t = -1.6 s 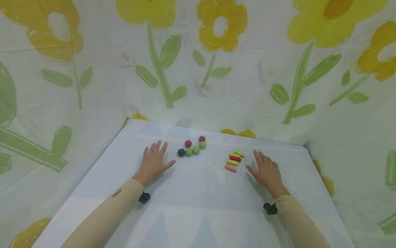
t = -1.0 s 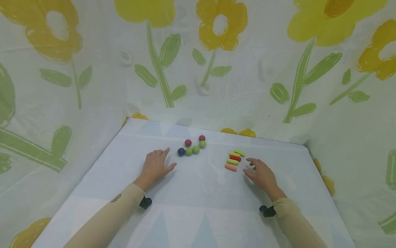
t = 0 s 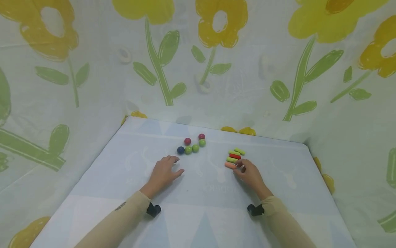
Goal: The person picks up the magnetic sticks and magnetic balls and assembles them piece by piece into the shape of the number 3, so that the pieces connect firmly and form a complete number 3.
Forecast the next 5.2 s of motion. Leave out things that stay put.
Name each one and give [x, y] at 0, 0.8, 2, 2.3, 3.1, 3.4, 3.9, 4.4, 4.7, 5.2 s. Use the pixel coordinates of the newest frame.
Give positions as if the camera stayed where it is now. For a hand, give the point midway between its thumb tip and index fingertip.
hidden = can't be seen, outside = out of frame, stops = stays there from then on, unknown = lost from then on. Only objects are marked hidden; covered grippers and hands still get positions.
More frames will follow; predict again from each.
orange magnetic stick: [231, 165] [230, 168] [217, 179] [214, 181] [205, 188] stops
left hand: [179, 166] [183, 170] [190, 178] [193, 180] [198, 185] [198, 186] stops
right hand: [234, 169] [232, 170] [220, 181] [216, 184] [207, 189] [204, 189] [204, 190] [205, 189] [206, 186] [208, 172]

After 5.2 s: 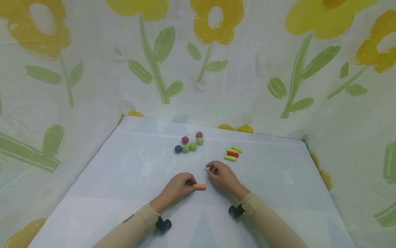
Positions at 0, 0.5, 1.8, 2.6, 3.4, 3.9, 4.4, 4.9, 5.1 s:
green magnetic ball: [193, 147] [193, 147] [193, 147] [193, 147] [200, 155] [204, 162] [208, 168] [210, 176] [211, 179]
right hand: [206, 171] [203, 161] [195, 148] [192, 149] [198, 156] [202, 163] [206, 170] [209, 178] [210, 181]

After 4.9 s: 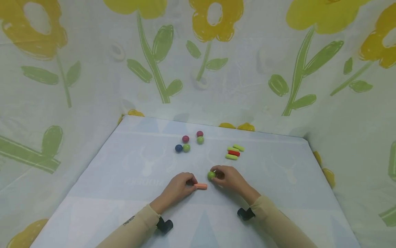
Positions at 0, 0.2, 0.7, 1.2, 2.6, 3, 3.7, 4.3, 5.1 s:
dark blue magnetic ball: [179, 148] [179, 148] [179, 148] [179, 148] [179, 148] [179, 148] [179, 148] [179, 148] [181, 157]
left hand: [196, 187] [196, 187] [196, 187] [197, 185] [187, 178] [178, 167] [175, 151] [177, 149] [180, 157]

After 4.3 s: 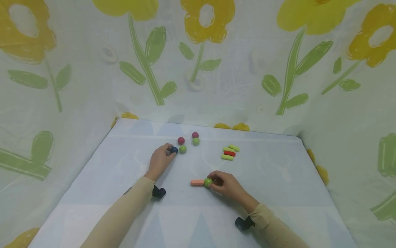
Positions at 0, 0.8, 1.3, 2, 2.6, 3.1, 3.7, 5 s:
dark blue magnetic ball: [174, 150] [176, 159] [181, 168] [187, 180] [187, 180] [187, 180] hidden hidden
left hand: [173, 151] [176, 159] [180, 169] [186, 182] [186, 182] [186, 181] [202, 180] [208, 183]
right hand: [207, 184] [207, 184] [207, 184] [207, 184] [208, 183] [209, 183] [209, 183] [224, 162]

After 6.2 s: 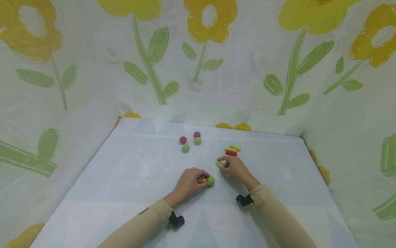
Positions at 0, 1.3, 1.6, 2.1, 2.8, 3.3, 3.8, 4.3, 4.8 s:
yellow-green magnetic stick: [221, 165] [212, 169] stops
right hand: [218, 166] [210, 168] [209, 169] [210, 169] [209, 168] [212, 159] [209, 150] [204, 145] [198, 141]

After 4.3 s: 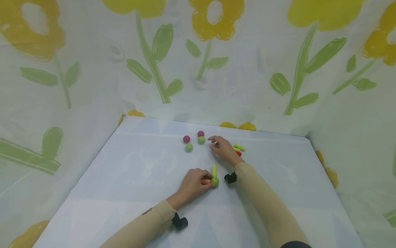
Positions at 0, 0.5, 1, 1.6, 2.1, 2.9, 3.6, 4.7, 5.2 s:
green magnetic ball: [201, 140] [201, 140] [203, 144] [207, 149] [211, 155] [216, 161] stops
right hand: [208, 144] [202, 141] [201, 144] [205, 150] [210, 156] [214, 162] [214, 163] [216, 162] [228, 156]

